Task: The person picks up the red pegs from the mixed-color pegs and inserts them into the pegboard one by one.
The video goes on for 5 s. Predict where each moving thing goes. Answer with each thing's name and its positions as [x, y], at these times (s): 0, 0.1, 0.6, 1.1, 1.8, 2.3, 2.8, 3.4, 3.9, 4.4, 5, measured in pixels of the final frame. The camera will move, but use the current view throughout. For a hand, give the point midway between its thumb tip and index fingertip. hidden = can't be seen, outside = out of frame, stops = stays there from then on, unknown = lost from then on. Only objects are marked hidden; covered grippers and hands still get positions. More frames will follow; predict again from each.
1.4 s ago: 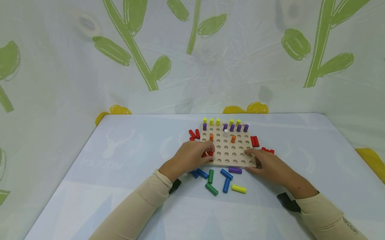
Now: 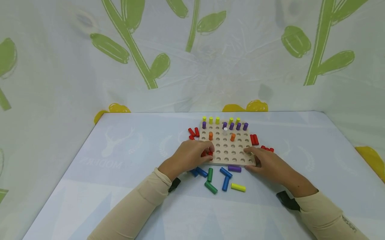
red peg: hidden hidden [192, 162] [192, 162] hidden hidden hidden [191, 159] [193, 149] [197, 139] [200, 140]
left hand: [212, 157] [212, 157] [208, 151] [202, 149] [200, 161] [197, 163] [195, 164] [191, 163] [194, 153] [196, 142] [200, 144]

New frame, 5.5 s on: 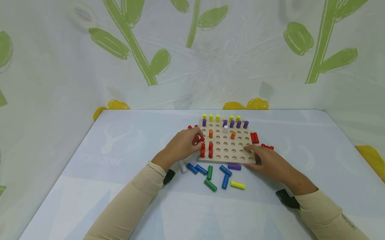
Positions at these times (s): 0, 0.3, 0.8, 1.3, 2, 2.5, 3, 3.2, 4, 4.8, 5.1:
red peg: [193, 138] [193, 138] [193, 138] [193, 138] [193, 138] [193, 138] [193, 138] [193, 138] [193, 140] [195, 130] [201, 129]
left hand: [202, 143] [203, 142] [202, 138] [202, 138] [203, 139] [203, 141] [195, 135] [194, 136] [192, 144] [198, 130] [202, 133]

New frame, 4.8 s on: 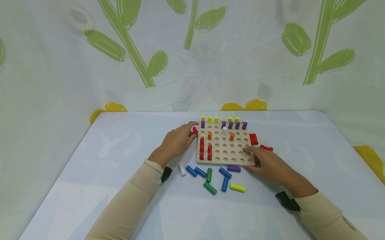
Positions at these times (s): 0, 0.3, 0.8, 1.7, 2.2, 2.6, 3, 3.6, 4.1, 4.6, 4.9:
red peg: [194, 133] [199, 132] [206, 134] [209, 135] [209, 138] stops
left hand: [196, 132] [201, 135] [207, 138] [211, 138] [211, 141] stops

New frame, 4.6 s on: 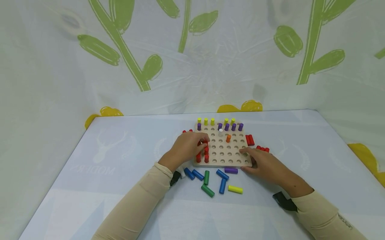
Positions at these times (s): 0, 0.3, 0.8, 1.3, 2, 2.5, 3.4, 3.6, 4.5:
left hand: [207, 146] [208, 145] [208, 144] [199, 134] [186, 132] [185, 136] [187, 138] [188, 138] [190, 133]

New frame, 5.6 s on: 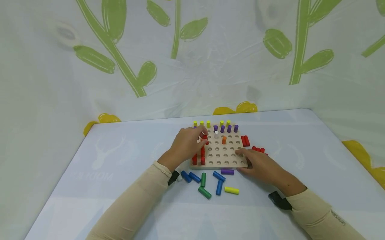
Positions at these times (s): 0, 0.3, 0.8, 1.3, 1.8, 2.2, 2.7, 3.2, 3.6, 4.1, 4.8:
red peg: [205, 137] [206, 141] [208, 142] [209, 143] [209, 144] stops
left hand: [206, 140] [209, 144] [210, 145] [211, 145] [211, 146] [210, 147] [205, 139] [191, 136] [186, 135] [186, 138] [185, 139]

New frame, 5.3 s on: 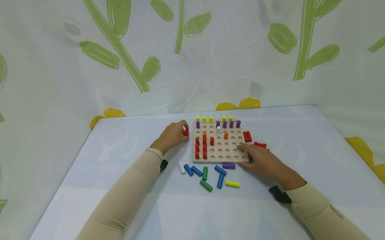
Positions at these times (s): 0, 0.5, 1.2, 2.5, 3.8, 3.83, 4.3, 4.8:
red peg: [187, 133] [187, 130] [201, 135] [212, 145] [212, 149] stops
left hand: [187, 135] [188, 132] [202, 137] [213, 148] [200, 145] [200, 146] [197, 150] [196, 152]
right hand: [237, 157] [237, 158] [237, 157] [237, 158] [236, 159] [237, 158] [251, 139] [247, 136]

